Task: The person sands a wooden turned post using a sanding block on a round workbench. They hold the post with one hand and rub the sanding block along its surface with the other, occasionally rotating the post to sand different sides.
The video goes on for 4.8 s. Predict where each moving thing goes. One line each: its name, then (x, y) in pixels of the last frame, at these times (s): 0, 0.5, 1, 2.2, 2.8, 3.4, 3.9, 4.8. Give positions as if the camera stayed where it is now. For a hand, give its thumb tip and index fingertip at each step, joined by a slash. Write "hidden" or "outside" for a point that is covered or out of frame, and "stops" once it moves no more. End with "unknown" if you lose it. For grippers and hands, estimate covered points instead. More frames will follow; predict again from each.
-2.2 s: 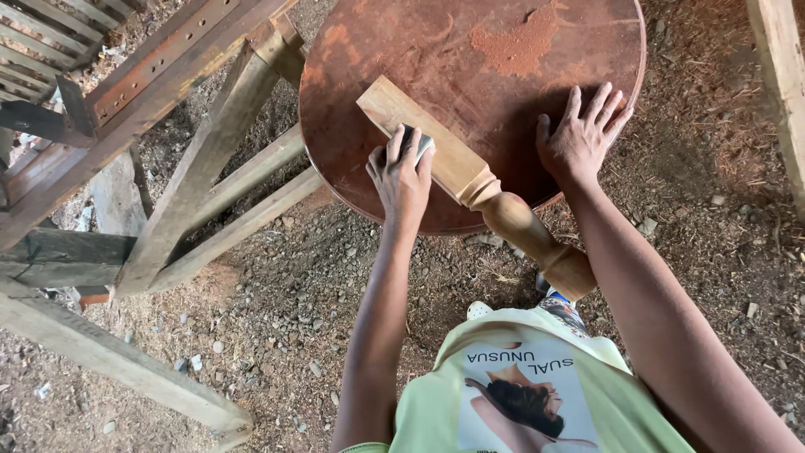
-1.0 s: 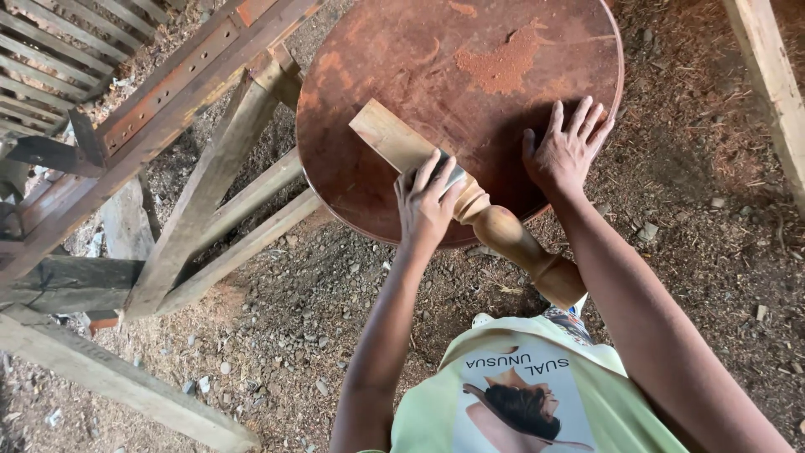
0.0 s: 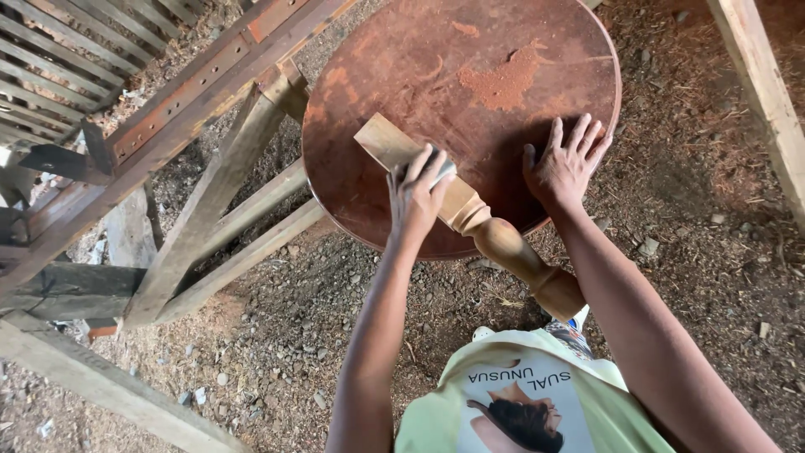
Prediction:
small sanding block: (438, 166) (435, 170) (445, 185) (411, 170) (417, 185) (424, 198) (404, 178) (406, 174)
left hand: (451, 173)/(446, 151) (449, 178)/(443, 158) (457, 187)/(449, 169) (425, 174)/(413, 157) (432, 189)/(416, 172) (440, 202)/(428, 185) (417, 180)/(407, 164) (419, 178)/(409, 159)

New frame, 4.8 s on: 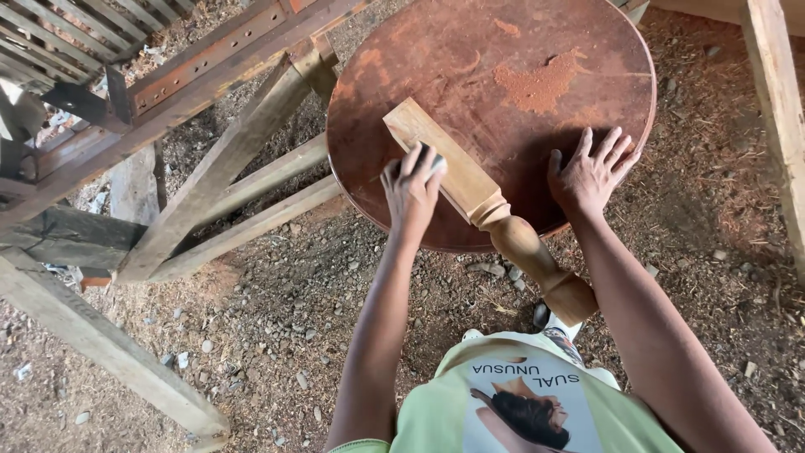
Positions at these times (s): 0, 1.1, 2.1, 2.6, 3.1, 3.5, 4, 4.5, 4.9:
small sanding block: (430, 162) (455, 160) (462, 158) (446, 140) (451, 153) (470, 171) (462, 150) (454, 136) (456, 137)
left hand: (443, 168)/(436, 148) (467, 168)/(461, 149) (477, 163)/(470, 141) (459, 148)/(454, 127) (463, 158)/(459, 135) (479, 178)/(477, 157) (472, 155)/(469, 136) (464, 141)/(460, 120) (465, 144)/(462, 123)

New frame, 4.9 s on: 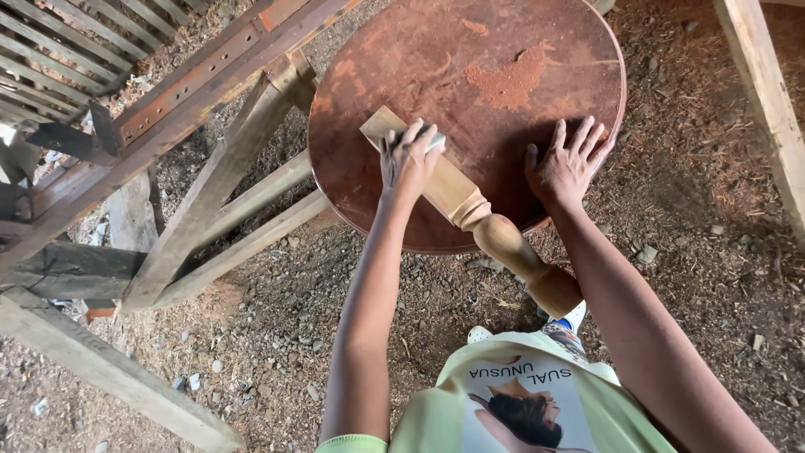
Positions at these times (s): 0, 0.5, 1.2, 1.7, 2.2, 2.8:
small sanding block: (429, 140) (440, 144) (436, 141) (438, 144) (440, 146) (465, 185)
left hand: (438, 146)/(434, 125) (448, 151)/(448, 130) (444, 149)/(443, 128) (447, 151)/(446, 130) (452, 151)/(446, 129) (474, 194)/(469, 171)

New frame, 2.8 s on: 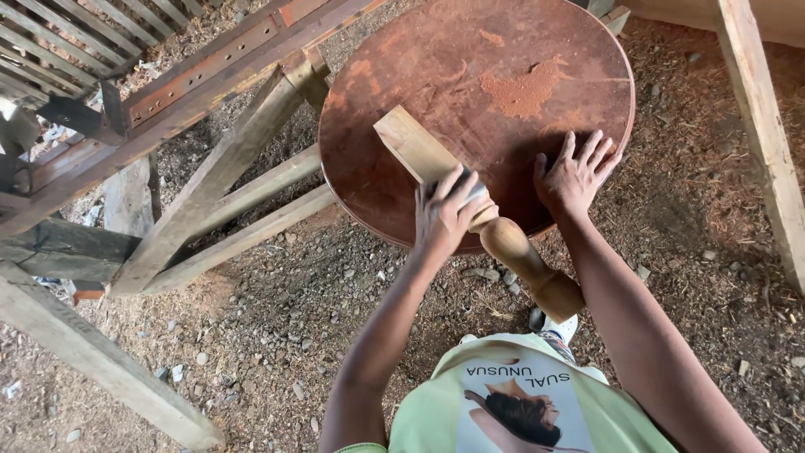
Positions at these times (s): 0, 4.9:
small sanding block: (472, 187) (458, 149)
left hand: (480, 197)/(476, 174) (468, 163)/(460, 136)
right hand: (540, 157)/(575, 133) (412, 134)/(411, 94)

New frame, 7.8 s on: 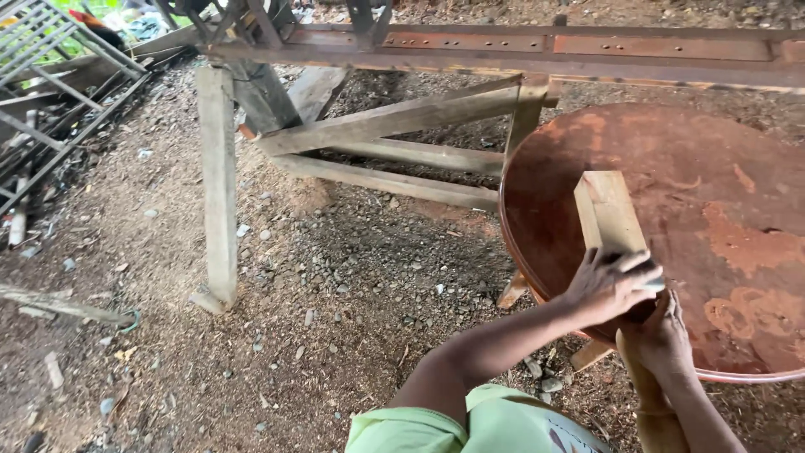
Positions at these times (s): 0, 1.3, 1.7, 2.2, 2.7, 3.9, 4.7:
turned wooden post: (636, 312) (642, 312) (620, 302) (636, 307) (638, 302) (631, 304) (639, 306)
small sanding block: (643, 277) (633, 246) (620, 265) (628, 275) (628, 274) (620, 241) (638, 273)
left hand: (652, 290)/(657, 264) (638, 260)/(651, 252) (631, 276)/(639, 256) (630, 291)/(643, 273) (636, 290)/(646, 267) (628, 257)/(633, 232) (647, 282)/(651, 263)
right hand: (620, 315)/(657, 290) (625, 325)/(662, 305) (593, 305)/(635, 285) (619, 318)/(655, 294) (618, 313)/(658, 293) (612, 313)/(654, 288) (644, 316)/(660, 282)

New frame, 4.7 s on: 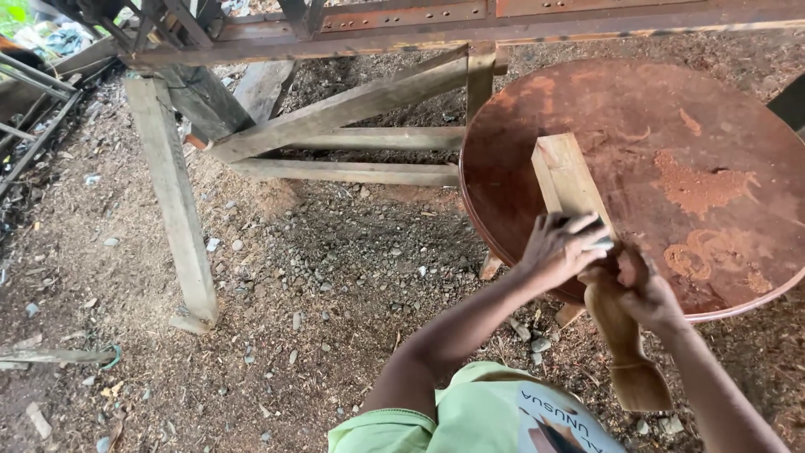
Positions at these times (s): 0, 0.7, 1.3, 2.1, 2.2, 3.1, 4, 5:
small sanding block: (594, 235) (565, 198) (573, 213) (577, 238) (561, 199) (576, 226) (565, 174) (578, 203)
left hand: (603, 243)/(604, 224) (575, 214)/(574, 191) (584, 228)/(586, 204) (586, 249)/(591, 228) (572, 212)/(577, 195) (587, 235)/(596, 213) (575, 192)/(581, 172) (590, 210)/(596, 196)
right hand: (605, 276)/(616, 240) (662, 263)/(706, 250) (664, 259)/(705, 246) (668, 264)/(706, 248) (669, 265)/(709, 251) (564, 307)/(597, 272) (568, 308)/(609, 272) (600, 300)/(595, 280)

